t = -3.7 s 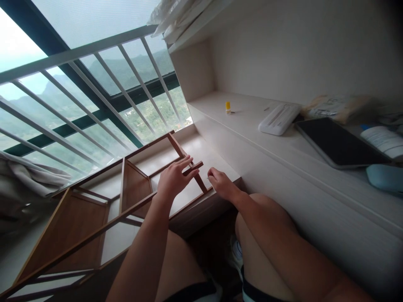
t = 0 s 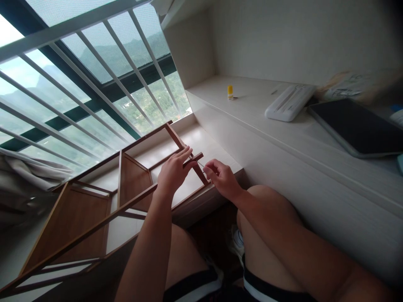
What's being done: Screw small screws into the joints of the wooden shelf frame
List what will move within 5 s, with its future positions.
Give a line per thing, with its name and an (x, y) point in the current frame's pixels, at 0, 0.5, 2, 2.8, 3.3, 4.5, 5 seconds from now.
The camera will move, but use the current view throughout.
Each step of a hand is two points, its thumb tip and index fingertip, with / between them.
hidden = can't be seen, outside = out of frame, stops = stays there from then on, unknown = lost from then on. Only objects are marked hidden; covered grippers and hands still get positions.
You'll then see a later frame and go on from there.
right hand: (204, 169)/(205, 172) (206, 168)/(206, 175) (205, 170)/(212, 176) (204, 170)/(209, 180) (202, 167)/(208, 178) (203, 169)/(210, 175) (203, 168)/(205, 178)

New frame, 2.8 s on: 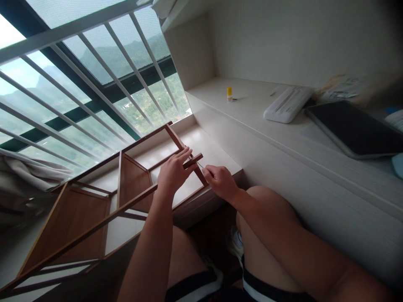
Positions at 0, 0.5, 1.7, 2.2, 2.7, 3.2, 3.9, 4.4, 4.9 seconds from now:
right hand: (204, 170)/(209, 180) (202, 168)/(207, 179) (202, 170)/(210, 176) (202, 169)/(204, 179) (198, 175)/(206, 179) (201, 171)/(206, 178) (202, 172)/(207, 172) (202, 170)/(205, 179) (203, 168)/(199, 177)

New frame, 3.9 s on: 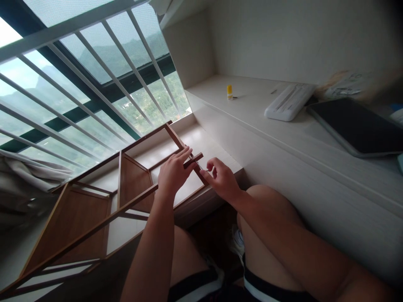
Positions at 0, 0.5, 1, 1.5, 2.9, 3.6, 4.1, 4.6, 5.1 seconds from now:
right hand: (202, 171)/(207, 171) (202, 170)/(206, 178) (203, 167)/(200, 177) (202, 171)/(206, 177) (202, 171)/(204, 175) (202, 168)/(196, 176) (198, 171)/(201, 172) (205, 168)/(200, 174) (201, 168)/(209, 171)

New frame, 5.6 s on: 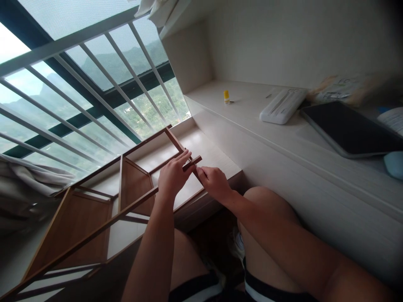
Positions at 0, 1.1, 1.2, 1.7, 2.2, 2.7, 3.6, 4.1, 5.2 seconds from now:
wooden shelf frame: (125, 196) (125, 196) (125, 197) (125, 197) (124, 197) (125, 197) (121, 200) (121, 200) (116, 200)
left hand: (193, 166)/(194, 152) (193, 165)/(193, 153) (193, 166)/(193, 153) (193, 165)/(193, 153) (193, 166)/(194, 153) (193, 165)/(194, 153) (193, 167)/(193, 153) (193, 166)/(193, 152) (188, 167)/(192, 165)
right hand: (198, 169)/(202, 180) (196, 171)/(200, 176) (198, 170)/(201, 176) (199, 169)/(199, 178) (194, 166)/(200, 180) (196, 165)/(199, 176) (195, 167)/(200, 176) (195, 164)/(200, 175) (198, 191)/(194, 195)

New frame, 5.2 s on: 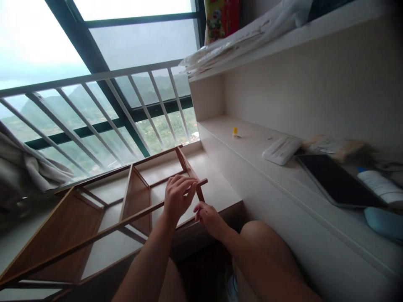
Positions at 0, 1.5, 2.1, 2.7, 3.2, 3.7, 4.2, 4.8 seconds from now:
wooden shelf frame: (129, 207) (141, 199) (141, 201) (135, 204) (137, 201) (139, 198) (142, 197) (138, 199)
small dark screw: (239, 137) hidden hidden (205, 208) (203, 215) (206, 212) (211, 210) (210, 211)
left hand: (197, 188)/(200, 187) (205, 195)/(202, 193) (202, 203)/(200, 203) (203, 205)/(207, 212) (200, 211)/(201, 219) (206, 212)/(205, 219) (209, 208)/(210, 216) (206, 209)/(205, 208)
right hand: (200, 213)/(196, 217) (238, 137)/(239, 135) unknown

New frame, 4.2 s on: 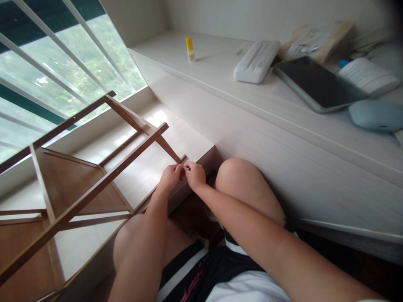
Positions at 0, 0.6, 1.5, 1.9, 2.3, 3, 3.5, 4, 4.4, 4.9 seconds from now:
wooden shelf frame: (72, 189) (70, 193) (62, 206) (65, 205) (66, 205) (70, 201) (69, 202) (68, 203) (69, 203) (65, 205)
small dark screw: (184, 167) (184, 168) (185, 181) (185, 179) (185, 178) (185, 175) (184, 177) (184, 175) (184, 176) (185, 179)
left hand: (182, 166)/(185, 173) (179, 168)/(178, 168) (180, 181)/(177, 180) (181, 181)/(177, 180) (185, 176)/(177, 179) (177, 167)/(172, 173) (177, 167)/(172, 173) (176, 167)/(173, 173) (177, 168)/(173, 173) (177, 170)/(174, 176)
right hand: (183, 167)/(182, 169) (186, 167)/(186, 167) (188, 180)/(189, 180) (188, 179)/(189, 179) (186, 177)/(187, 179) (186, 173)/(185, 181) (184, 177)/(182, 182) (184, 173)/(183, 183) (185, 175)/(185, 179) (185, 179)/(183, 183)

